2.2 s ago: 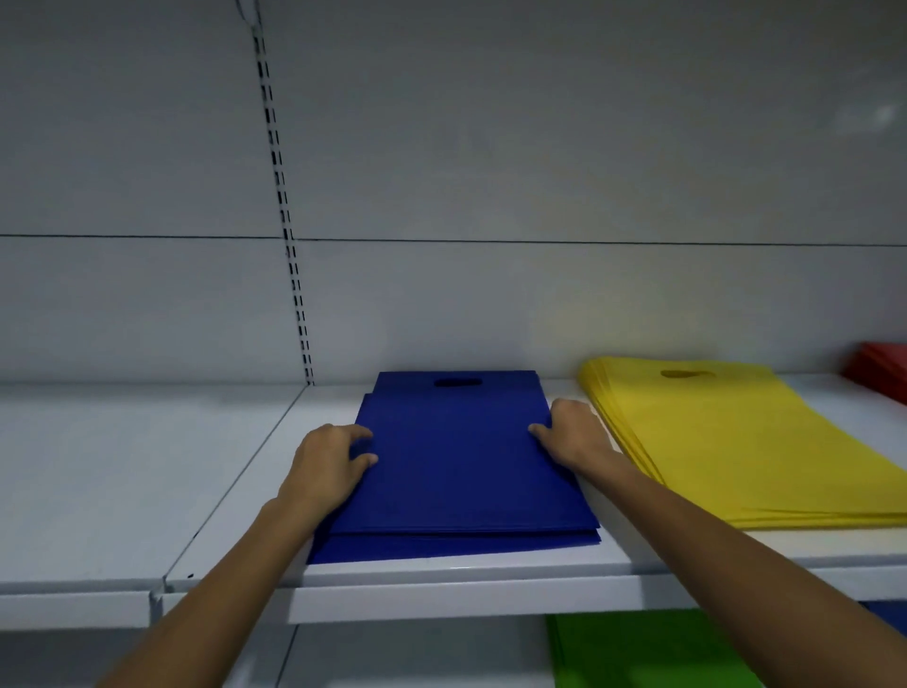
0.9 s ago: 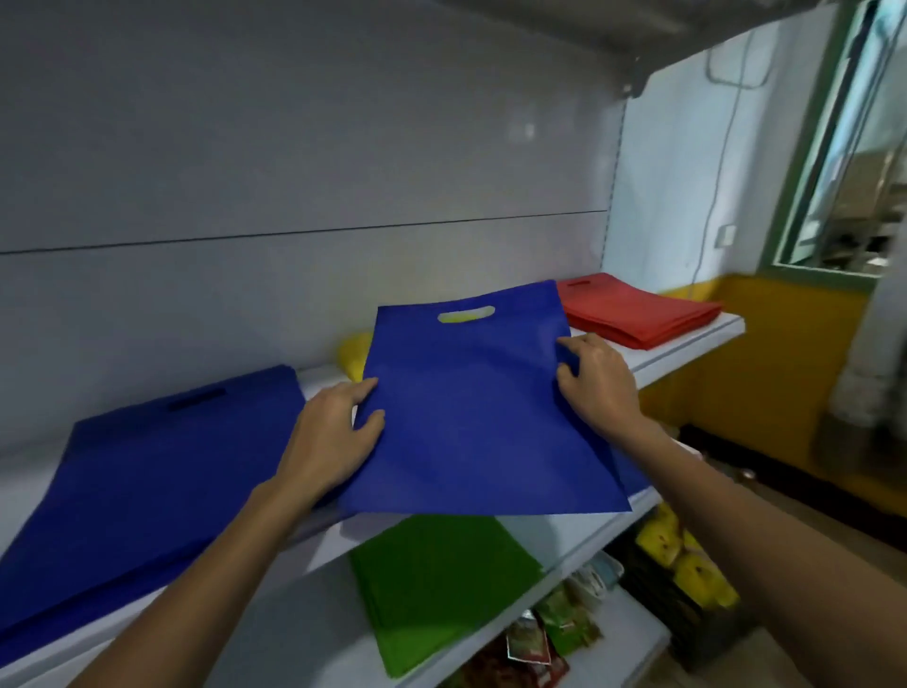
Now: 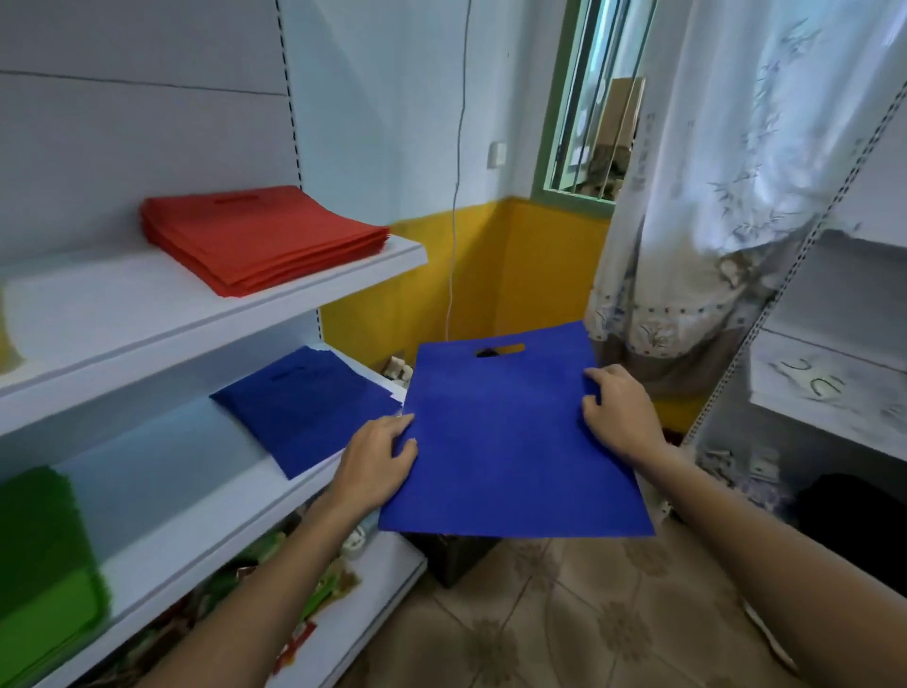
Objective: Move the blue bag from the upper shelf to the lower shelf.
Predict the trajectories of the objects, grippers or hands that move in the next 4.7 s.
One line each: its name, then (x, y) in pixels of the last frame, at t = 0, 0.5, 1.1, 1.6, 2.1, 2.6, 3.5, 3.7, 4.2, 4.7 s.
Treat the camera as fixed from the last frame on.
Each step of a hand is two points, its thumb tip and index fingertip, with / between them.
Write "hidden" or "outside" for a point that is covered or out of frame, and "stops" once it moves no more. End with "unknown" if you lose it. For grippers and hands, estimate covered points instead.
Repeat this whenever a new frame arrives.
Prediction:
blue bag with cut-out handle: (507, 440) (363, 390) (320, 409) (306, 405) stops
left hand: (414, 433)/(411, 404) (310, 410)/(299, 404) (274, 428)/(257, 418) (214, 453)/(202, 428) outside unknown
right hand: (588, 391)/(588, 364) (404, 350)/(399, 341) (356, 378)/(353, 373) (324, 348)/(307, 339) outside outside outside outside outside outside

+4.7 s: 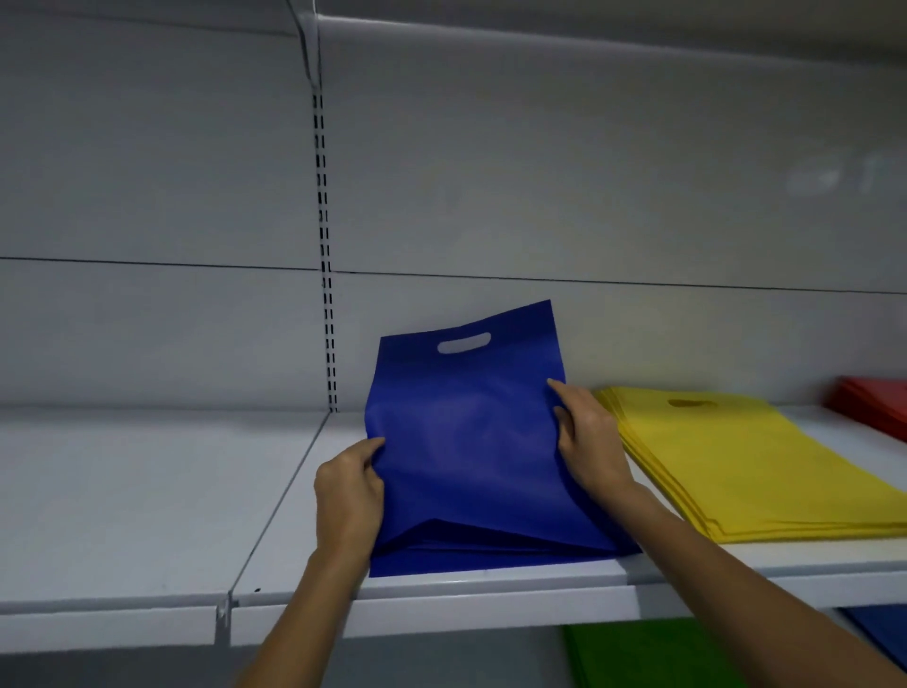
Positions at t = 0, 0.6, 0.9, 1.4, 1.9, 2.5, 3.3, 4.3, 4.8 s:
blue bag with cut-out handle: (472, 433) (697, 491) outside outside outside outside outside stops
left hand: (358, 460)/(375, 432) (583, 467)/(575, 429) outside outside outside outside/(897, 659) outside (601, 620)/(588, 561) (444, 447)/(449, 422)
right hand: (560, 414)/(551, 382) (820, 470)/(821, 430) outside unknown

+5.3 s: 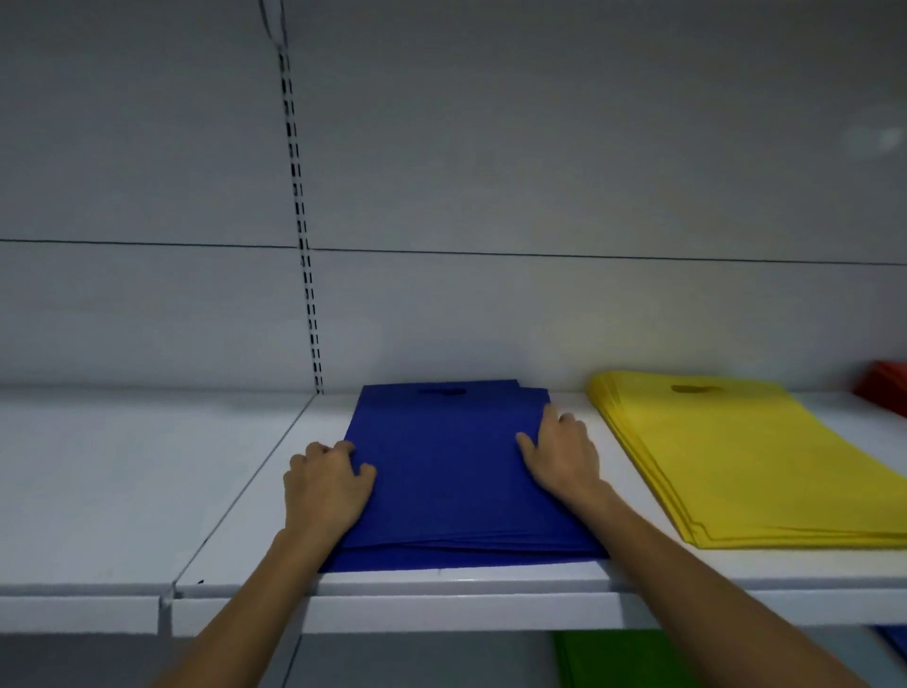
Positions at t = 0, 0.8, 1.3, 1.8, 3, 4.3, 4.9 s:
blue bag with cut-out handle: (451, 462) (445, 447) (583, 456) outside outside outside outside
left hand: (361, 459)/(350, 443) (337, 452)/(349, 438) (467, 444)/(466, 403) outside outside outside outside
right hand: (524, 426)/(546, 414) (546, 421)/(541, 424) (722, 425)/(702, 368) unknown

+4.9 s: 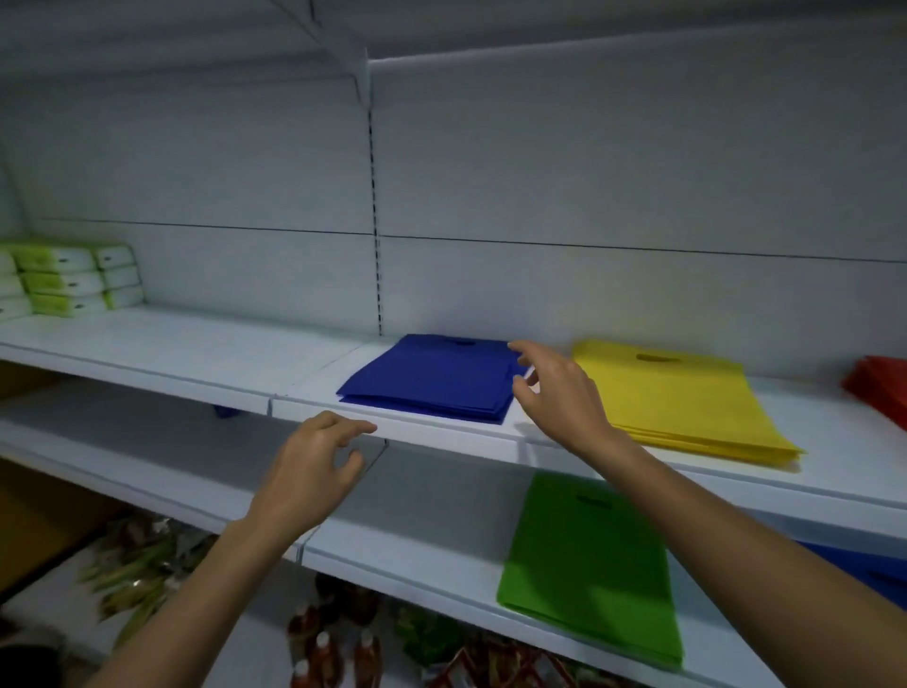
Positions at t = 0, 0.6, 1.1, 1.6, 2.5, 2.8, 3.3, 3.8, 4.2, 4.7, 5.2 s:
blue bag with cut-out handle: (439, 373) (439, 373) (439, 373) (433, 371) (517, 387) (690, 462) outside outside outside outside outside
left hand: (356, 451)/(376, 423) (334, 360)/(346, 343) (389, 355)/(395, 345) (376, 356)/(382, 351) (456, 347)/(466, 329) (599, 394)/(614, 371) outside outside outside (874, 650)/(852, 617) outside
right hand: (517, 371)/(510, 337) (465, 322)/(465, 302) (490, 351)/(509, 350) (490, 369)/(494, 349) (594, 371)/(610, 349) (831, 472)/(863, 442) unknown

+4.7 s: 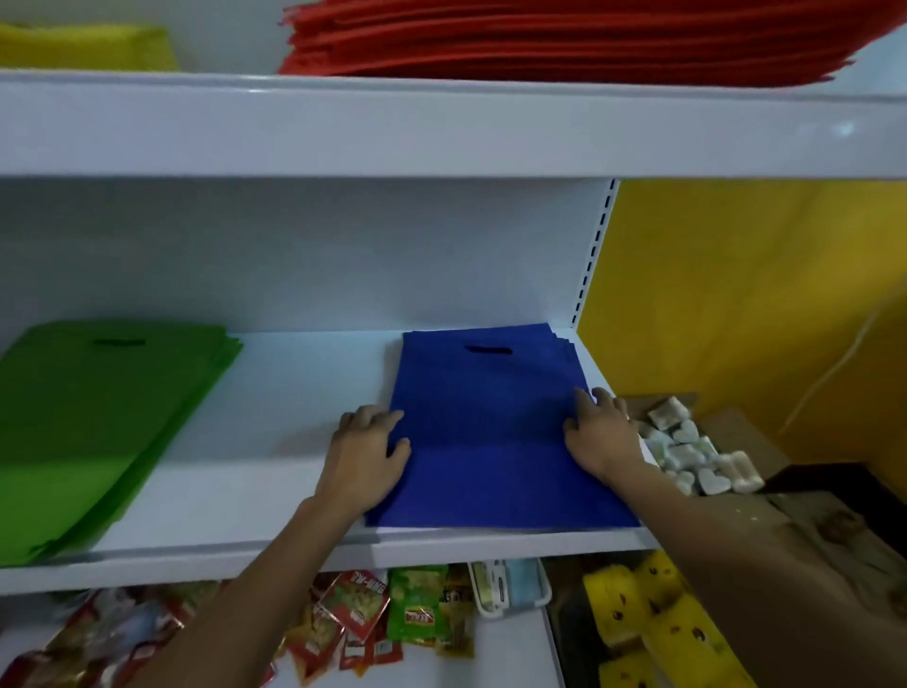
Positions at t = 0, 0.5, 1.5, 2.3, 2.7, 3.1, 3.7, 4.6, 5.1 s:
blue bag with cut-out handle: (490, 428) (470, 405) stops
left hand: (404, 432)/(400, 401) (174, 412)/(213, 349) unknown
right hand: (574, 417)/(578, 389) (517, 331)/(504, 274) unknown

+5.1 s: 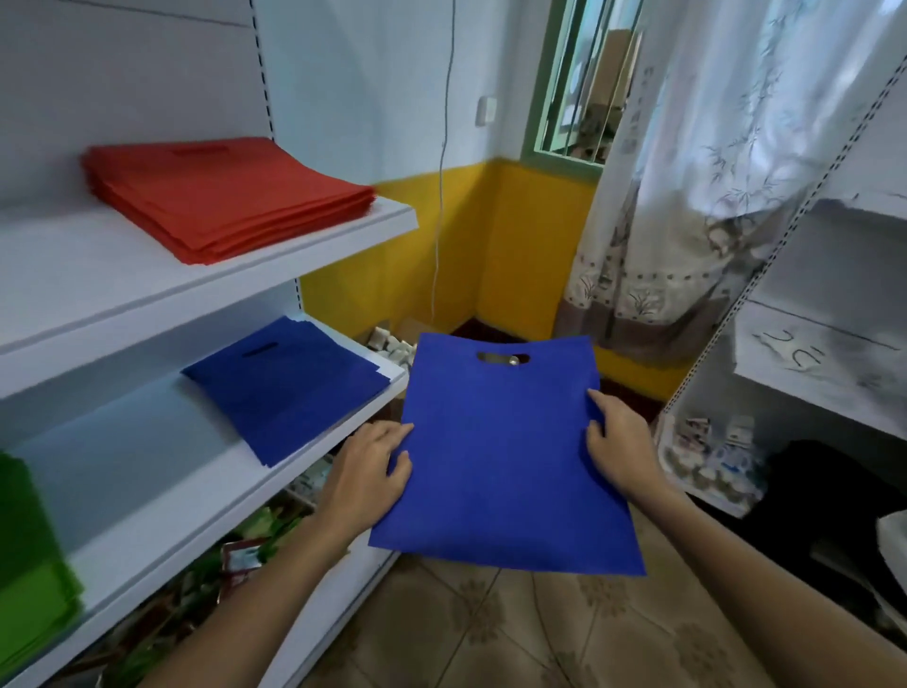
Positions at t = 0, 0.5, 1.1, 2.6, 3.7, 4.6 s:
blue bag with cut-out handle: (503, 454) (377, 365) (304, 379) hidden hidden hidden
left hand: (408, 443)/(410, 410) (318, 390)/(308, 382) (271, 407)/(243, 416) unknown
right hand: (592, 419)/(590, 387) (423, 334)/(417, 315) (337, 351)/(323, 328) unknown

